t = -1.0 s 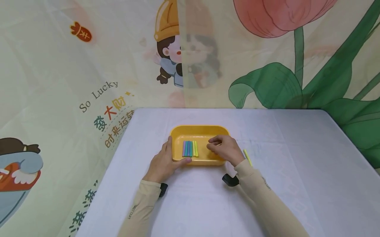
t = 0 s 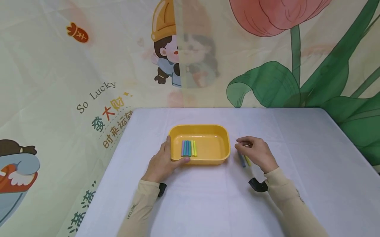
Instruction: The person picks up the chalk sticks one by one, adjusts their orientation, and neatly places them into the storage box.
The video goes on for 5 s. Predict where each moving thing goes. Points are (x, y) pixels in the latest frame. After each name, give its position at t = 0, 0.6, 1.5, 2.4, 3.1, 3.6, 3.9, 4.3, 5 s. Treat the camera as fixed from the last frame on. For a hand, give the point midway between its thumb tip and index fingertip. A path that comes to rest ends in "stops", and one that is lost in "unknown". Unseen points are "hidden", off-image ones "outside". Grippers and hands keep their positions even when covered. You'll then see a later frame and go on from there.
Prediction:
yellow chalk stick: (246, 157) (246, 157) (246, 157) (244, 156) (238, 151) (232, 149) (229, 146) (223, 143) (208, 138)
right hand: (235, 144) (246, 154) (245, 156) (242, 153) (237, 147) (231, 145) (227, 142) (223, 140) (207, 136)

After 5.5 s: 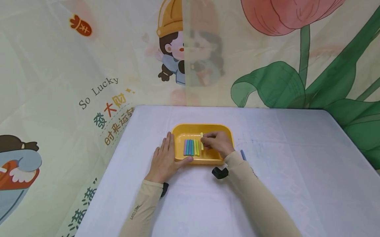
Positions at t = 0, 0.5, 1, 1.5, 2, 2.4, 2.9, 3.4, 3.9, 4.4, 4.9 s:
right hand: (201, 139) (199, 144) (199, 144) (199, 144) (201, 143) (205, 143) (216, 142) (235, 145) (244, 153) (243, 157) (243, 157)

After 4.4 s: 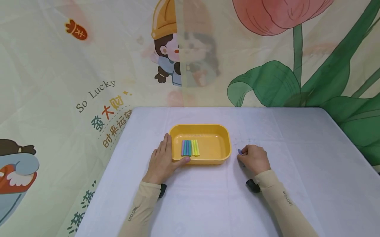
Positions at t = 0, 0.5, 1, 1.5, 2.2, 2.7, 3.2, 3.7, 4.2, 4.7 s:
blue chalk stick: (242, 157) (242, 157) (242, 157) (239, 155) (233, 142) (221, 137) (209, 137) (202, 142) (199, 147) (200, 148)
right hand: (240, 157) (240, 156) (240, 155) (237, 151) (232, 139) (220, 133) (207, 134) (200, 140) (197, 145) (198, 145)

